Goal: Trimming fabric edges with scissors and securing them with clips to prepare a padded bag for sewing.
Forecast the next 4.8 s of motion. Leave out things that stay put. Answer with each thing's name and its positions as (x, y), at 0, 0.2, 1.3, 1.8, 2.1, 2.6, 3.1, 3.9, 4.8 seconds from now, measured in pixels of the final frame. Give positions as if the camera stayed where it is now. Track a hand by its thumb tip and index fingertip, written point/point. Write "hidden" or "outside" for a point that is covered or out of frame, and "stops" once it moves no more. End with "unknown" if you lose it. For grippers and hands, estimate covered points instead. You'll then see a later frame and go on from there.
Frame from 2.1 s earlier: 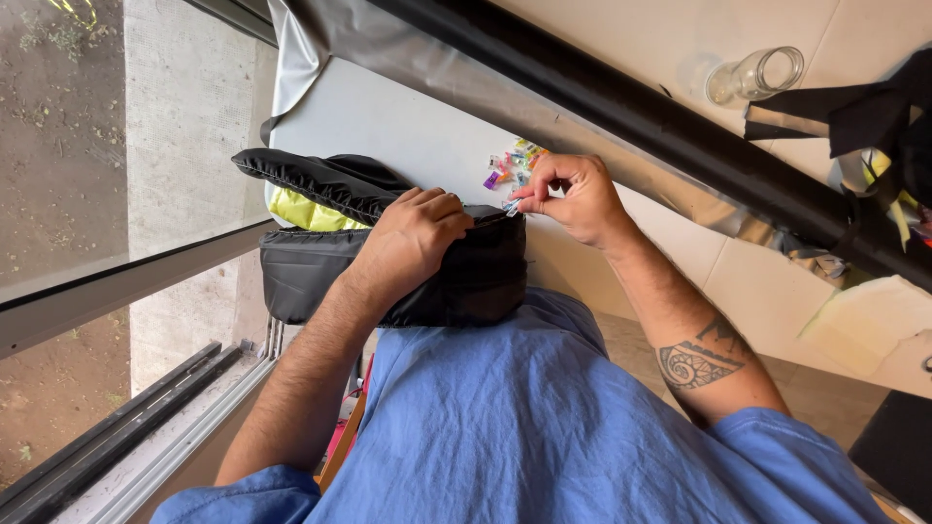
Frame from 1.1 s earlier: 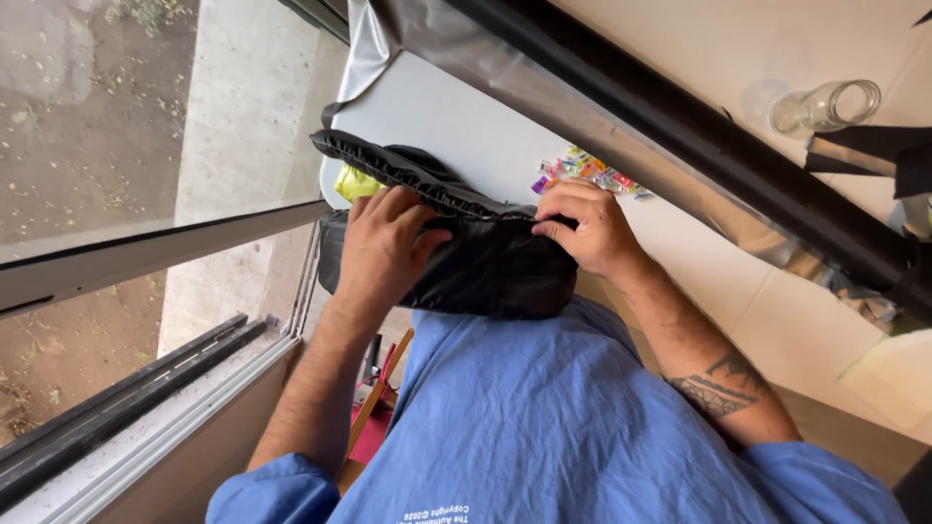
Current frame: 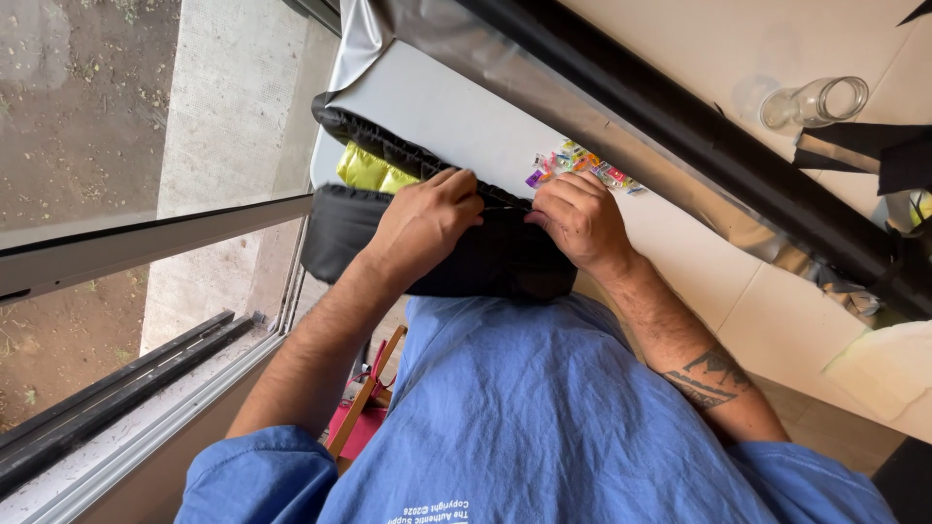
black padded bag with yellow lining: (437, 226) (432, 210) (445, 238) (443, 241) (446, 237) (448, 239) (451, 209) (452, 216) (445, 206)
left hand: (488, 220)/(467, 214) (486, 204)/(476, 192) (480, 215)/(456, 212) (444, 225)/(425, 225) (452, 232)/(436, 222) (440, 250)/(417, 234) (441, 191)/(430, 181) (429, 190)/(414, 196) (476, 184)/(456, 187)
right hand: (519, 214)/(537, 211) (519, 216)/(537, 214) (499, 204)/(511, 203) (501, 204)/(513, 201) (501, 209)/(513, 199) (513, 205)/(523, 196) (516, 198)/(528, 190) (503, 186)/(512, 173) (498, 182)/(511, 182)

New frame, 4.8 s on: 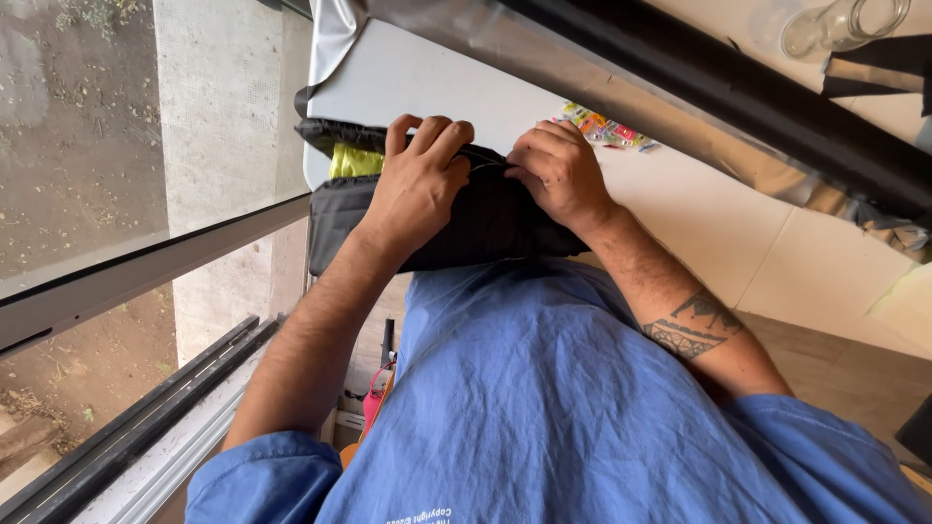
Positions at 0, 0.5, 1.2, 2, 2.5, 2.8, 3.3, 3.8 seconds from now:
black padded bag with yellow lining: (444, 201) (446, 199) (444, 197) (460, 205) (457, 204) (458, 216) (452, 221) (449, 220)
small blue sewing clip: hidden hidden hidden hidden (608, 151) (582, 183) (562, 197) hidden
left hand: (474, 174)/(453, 180) (472, 164)/(460, 174) (479, 168)/(474, 166) (489, 167)/(478, 174) (486, 179)/(476, 186) (487, 197)/(478, 202) (483, 207)/(475, 215) (482, 201)/(473, 212)
right hand: (497, 168)/(511, 165) (503, 163)/(512, 164) (507, 164)/(516, 163) (607, 156)/(609, 148) (604, 161)/(608, 149) (581, 191)/(590, 175) (565, 203)/(570, 193) (541, 194)/(542, 195)

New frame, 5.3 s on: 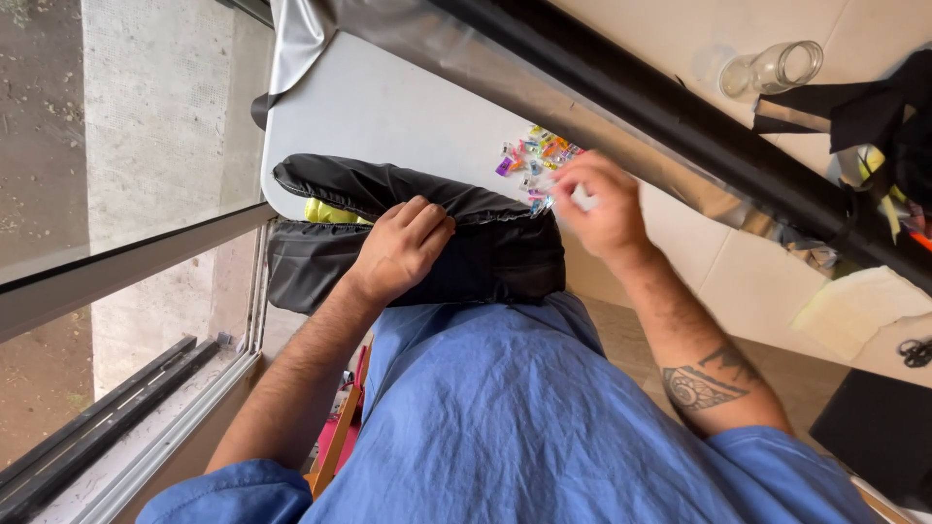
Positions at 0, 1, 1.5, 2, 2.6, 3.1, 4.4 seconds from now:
black padded bag with yellow lining: (418, 239) (410, 239) (417, 246) (410, 262) (398, 254) (449, 287) (452, 283)
left hand: (455, 219)/(444, 232) (456, 221)/(442, 228) (367, 234)/(350, 232) (357, 300)/(342, 273) (348, 236)/(326, 228) (390, 286)/(374, 279) (404, 278)/(397, 282)
right hand: (554, 181)/(559, 187) (470, 226)/(482, 213) (475, 220)/(486, 214) (477, 226)/(487, 220) (476, 242)/(491, 243) (514, 258)/(512, 241) (457, 263)/(472, 266)

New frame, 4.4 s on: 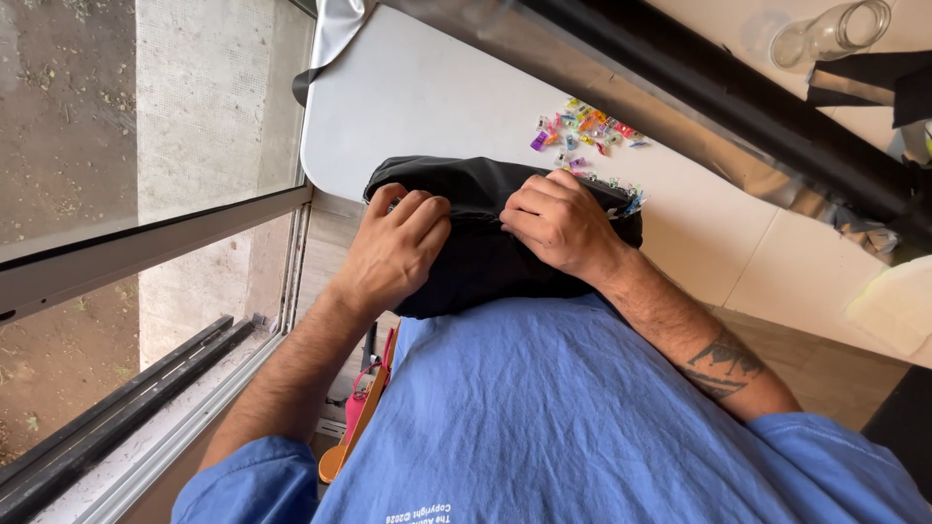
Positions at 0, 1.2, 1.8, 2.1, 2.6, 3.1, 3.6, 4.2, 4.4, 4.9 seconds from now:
black padded bag with yellow lining: (492, 237) (506, 222) (506, 219) (502, 222) (476, 230) (486, 226) (478, 223) (670, 62) (758, 101) (823, 235)
small purple sewing clip: hidden hidden (574, 173) (640, 138) (478, 220) hidden hidden hidden hidden hidden
left hand: (447, 226)/(438, 235) (445, 243)/(441, 251) (444, 234)/(440, 249) (444, 231)/(439, 249) (448, 233)/(446, 250) (390, 204)/(400, 204) (361, 241)/(366, 216) (460, 95)/(482, 77) (525, 91)/(546, 80) (712, 165)/(700, 156)
right hand: (497, 219)/(511, 224) (580, 164)/(576, 148) (578, 174)/(582, 166) (636, 135)/(636, 128) (477, 222)/(482, 212) (470, 213)/(471, 211) (535, 181)/(539, 178) (720, 131)/(730, 106) (764, 177)/(773, 160) (791, 244)/(790, 237)

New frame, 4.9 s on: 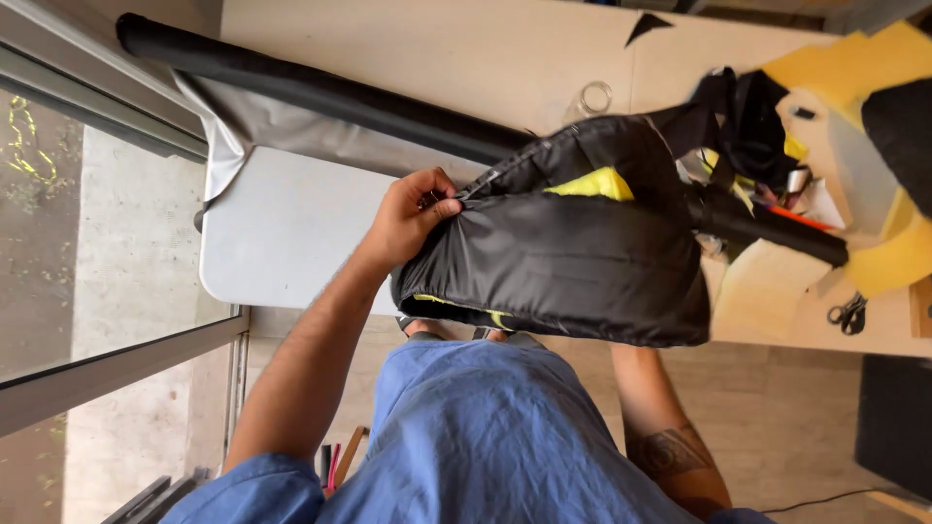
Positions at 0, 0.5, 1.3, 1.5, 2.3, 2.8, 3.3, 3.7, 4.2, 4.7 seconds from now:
black padded bag with yellow lining: (561, 237) (567, 302) (537, 287) (538, 285) (523, 279) (510, 275) (515, 268) (523, 268) (530, 266) (539, 265)
left hand: (462, 204)/(454, 200) (559, 266)/(548, 260) (489, 249)/(503, 232) (491, 251)/(498, 244) (483, 235)/(485, 230) (548, 255)/(539, 262) (569, 273)/(555, 261) (579, 263)/(566, 263) (583, 263)/(571, 266) (580, 257)/(564, 262)
right hand: (605, 261)/(604, 256) (674, 301)/(670, 298) (609, 293)/(606, 289) (615, 292)/(612, 288) (621, 273)/(623, 278) (604, 277)/(609, 282) (610, 283)/(607, 289) (599, 295)/(607, 291) (614, 296)/(607, 292) (621, 280)/(621, 282)

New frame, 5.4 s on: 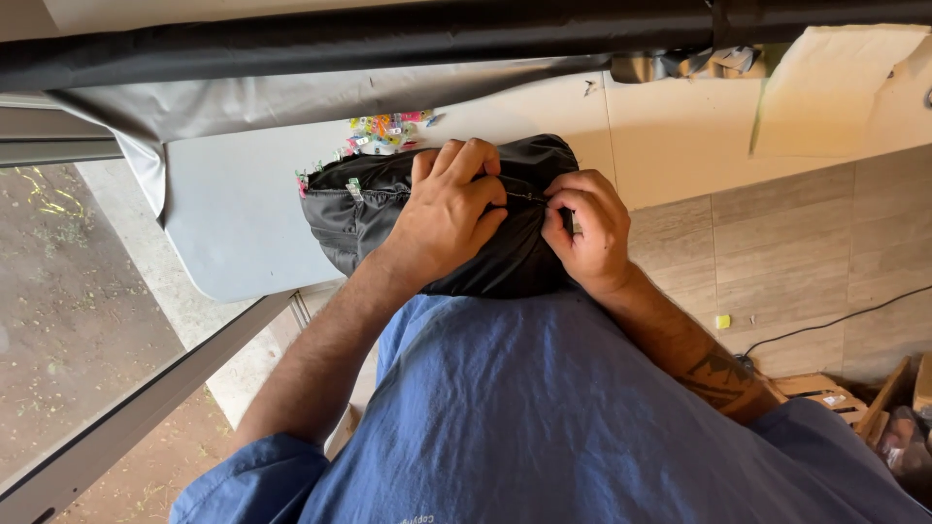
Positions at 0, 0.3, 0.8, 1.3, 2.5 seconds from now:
black padded bag with yellow lining: (440, 217) (444, 212) (441, 207) (462, 199) (453, 215)
left hand: (511, 214)/(491, 208) (518, 209)/(507, 210) (509, 200)/(505, 203) (516, 189)/(517, 186) (427, 195)/(434, 193)
right hand: (549, 199)/(551, 207) (550, 198)/(549, 205) (537, 195)/(543, 197) (565, 174)/(562, 175) (536, 167)/(539, 164)

